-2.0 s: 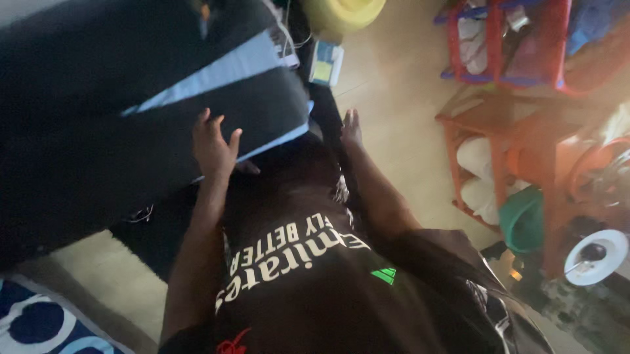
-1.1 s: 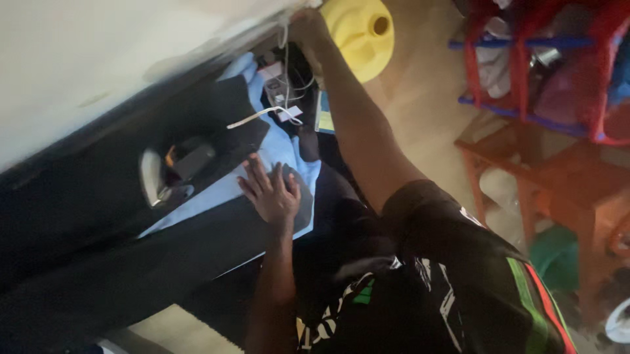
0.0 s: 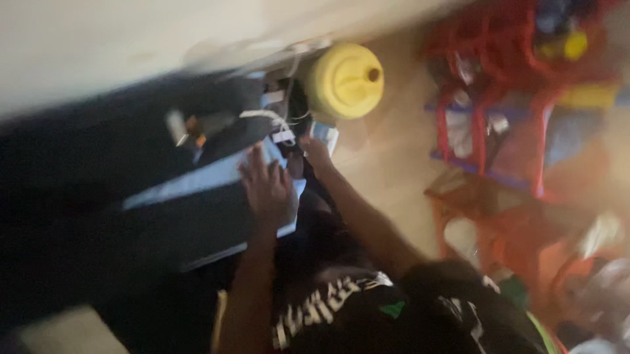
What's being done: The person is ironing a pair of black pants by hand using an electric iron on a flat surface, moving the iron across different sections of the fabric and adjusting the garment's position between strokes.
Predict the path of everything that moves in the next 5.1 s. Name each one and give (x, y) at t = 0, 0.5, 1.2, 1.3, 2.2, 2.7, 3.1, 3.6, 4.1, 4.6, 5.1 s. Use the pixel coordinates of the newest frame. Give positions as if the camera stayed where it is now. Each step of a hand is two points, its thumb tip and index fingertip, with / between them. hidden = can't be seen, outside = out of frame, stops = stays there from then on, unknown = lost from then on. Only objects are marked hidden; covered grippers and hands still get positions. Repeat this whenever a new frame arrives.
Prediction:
electric iron with white cord: (195, 132) (195, 132) (195, 132) (195, 132) (293, 50) (305, 72) (285, 110) (290, 146) (236, 207) (236, 223) (231, 231)
black pants: (113, 202) (122, 198) (91, 226) (85, 229) (103, 251) stops
left hand: (284, 174)/(275, 164) (261, 232)/(254, 224) (220, 239)/(207, 225) (205, 246)/(186, 230) (192, 240)/(164, 240) (205, 229)/(180, 229) (199, 226)/(183, 227) (167, 236)/(173, 230) (167, 232)/(174, 224) (176, 231)/(183, 226) (137, 253)/(146, 247)
right hand: (303, 135)/(302, 133) (307, 217)/(307, 206) (282, 205)/(280, 179) (285, 196)/(287, 169) (312, 56)/(310, 41) (320, 57)/(321, 55) (303, 118)/(280, 111) (310, 147)/(313, 163) (243, 224)/(252, 229) (233, 254)/(241, 251) (219, 260)/(231, 235)

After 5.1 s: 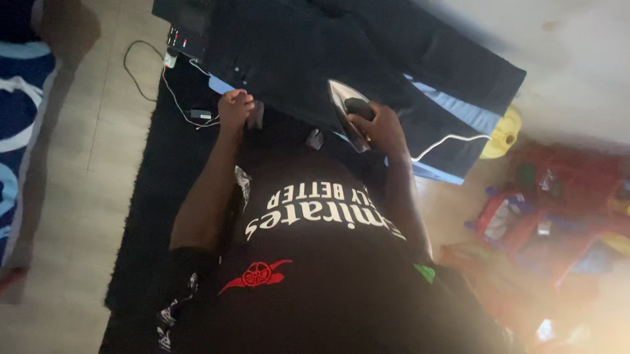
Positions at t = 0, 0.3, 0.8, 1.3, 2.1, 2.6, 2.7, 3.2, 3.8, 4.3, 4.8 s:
electric iron with white cord: (352, 113) (356, 119) (336, 112) (322, 103) (322, 104) (322, 102) (325, 101) (324, 103) (330, 104) (325, 85) (327, 67)
black pants: (359, 67) (367, 71) (396, 92) (405, 99) (402, 99) (399, 97) (400, 96) (396, 93) stops
left hand: (244, 84)/(250, 86) (245, 75)/(242, 72) (267, 78)/(257, 68) (273, 76)/(265, 65) (276, 81)/(263, 60) (275, 86)/(259, 62) (274, 87)/(258, 63) (268, 85)/(254, 66) stops
right hand: (350, 117)/(359, 112) (350, 132)/(362, 128) (331, 123)/(337, 112) (312, 114)/(319, 100) (313, 109)/(323, 97) (313, 107)/(325, 96) (314, 105)/(327, 94) (316, 109)/(327, 98) (319, 109)/(332, 101) (309, 93)/(321, 78) (311, 72)/(324, 61)

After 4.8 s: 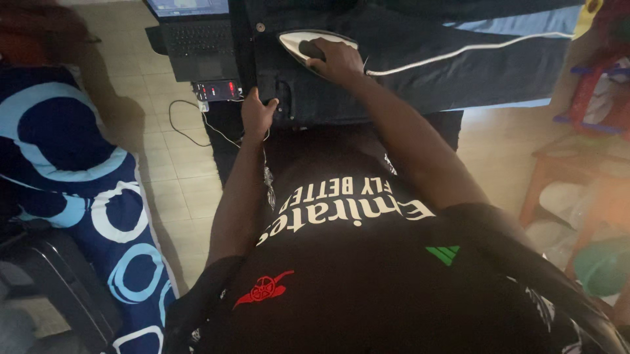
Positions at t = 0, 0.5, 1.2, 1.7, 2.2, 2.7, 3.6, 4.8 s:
electric iron with white cord: (319, 52) (321, 54) (329, 52) (341, 41) (352, 35) (355, 39) (342, 64) (344, 55)
black pants: (399, 44) (401, 45) (399, 42) (399, 43) (409, 41) (410, 39) (399, 35) (406, 21)
left hand: (277, 100)/(257, 89) (277, 99)/(256, 87) (276, 100)/(256, 88) (275, 98)/(256, 91) (274, 99)/(255, 89) (274, 98)/(255, 89) (272, 89)/(252, 84) outside
right hand: (306, 66)/(315, 47) (317, 62)/(318, 42) (319, 64)/(325, 43) (333, 56)/(333, 37) (346, 49)/(350, 29) (347, 51)/(349, 29) (336, 74)/(340, 53) (337, 75)/(339, 54)

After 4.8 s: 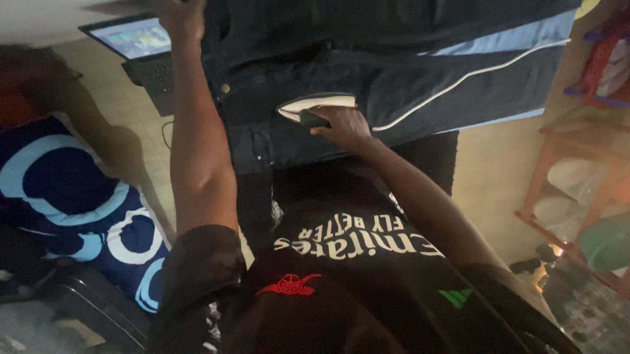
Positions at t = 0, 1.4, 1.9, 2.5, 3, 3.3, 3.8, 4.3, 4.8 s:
electric iron with white cord: (317, 112) (317, 125) (309, 119) (311, 121) (317, 125) (325, 119) (340, 131) (339, 144) (338, 142)
black pants: (379, 64) (394, 93) (393, 94) (392, 94) (392, 96) (393, 94) (391, 96) (389, 96) (391, 88)
left hand: outside (268, 135)/(252, 136) (263, 135)/(253, 136) (265, 134)/(256, 136) (266, 135)/(255, 134) (268, 133)/(256, 134) (267, 140)/(253, 134) (259, 149)/(243, 147) (261, 146)/(264, 152)
right hand: (312, 133)/(313, 111) (314, 141)/(313, 117) (304, 128)/(308, 107) (307, 131)/(312, 111) (314, 133)/(317, 117) (325, 125)/(330, 112) (344, 139)/(336, 124) (340, 154)/(338, 138) (338, 151)/(334, 139)

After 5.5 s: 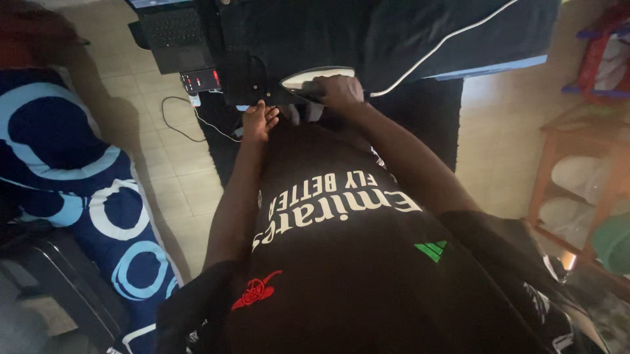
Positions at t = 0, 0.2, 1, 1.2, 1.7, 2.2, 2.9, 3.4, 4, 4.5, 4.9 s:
electric iron with white cord: (319, 86) (325, 81) (329, 83) (326, 81) (321, 83) (310, 76) (321, 70) (302, 70) (324, 42) (333, 28) (341, 24)
black pants: (384, 34) (382, 34) (380, 34) (374, 39) (374, 34) (374, 34) (374, 34) (370, 20) (382, 24) (393, 22) (398, 16)
left hand: (262, 98)/(266, 103) (260, 99)/(265, 104) (257, 96)/(259, 94) (261, 85)/(255, 85) (265, 84)/(259, 84) (266, 81)/(258, 82) (261, 84)/(255, 80) (264, 88)/(256, 86) (261, 92)/(255, 91) stops
right hand: (319, 97)/(313, 80) (322, 89)/(321, 76) (327, 92)/(332, 75) (323, 93)/(330, 71) (318, 96)/(322, 75) (307, 89)/(312, 66) (325, 83)/(332, 66) (301, 81)/(300, 56) (323, 54)/(322, 30) (334, 37)/(333, 11) (342, 31)/(347, 6)

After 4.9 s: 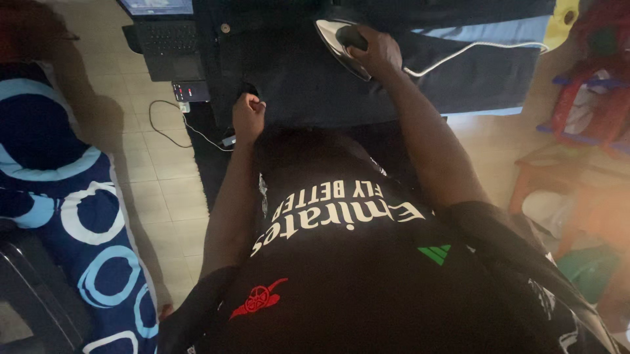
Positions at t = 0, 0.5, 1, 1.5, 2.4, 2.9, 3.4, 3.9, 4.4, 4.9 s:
electric iron with white cord: (348, 43) (353, 52) (340, 81) (341, 86) (319, 78) (326, 86) (329, 95) (330, 87) (321, 81) (315, 66)
black pants: (402, 41) (404, 42) (380, 47) (379, 47) (379, 46) (377, 45) (375, 50) (380, 51) (382, 57) (388, 58)
left hand: (263, 103)/(257, 100) (263, 104)/(256, 102) (263, 102)/(257, 100) (264, 102)/(258, 100) (267, 101)/(261, 99) (267, 97)/(261, 96) (265, 88)/(260, 86) (265, 100)/(259, 97) (276, 100)/(268, 93) (284, 106)/(274, 104)
right hand: (348, 50)/(355, 27) (354, 59)/(363, 43) (341, 91)/(338, 73) (341, 92)/(343, 77) (320, 89)/(325, 68) (329, 95)/(332, 77) (333, 107)/(332, 87) (334, 97)/(336, 80) (322, 90)/(328, 77) (315, 76)/(324, 53)

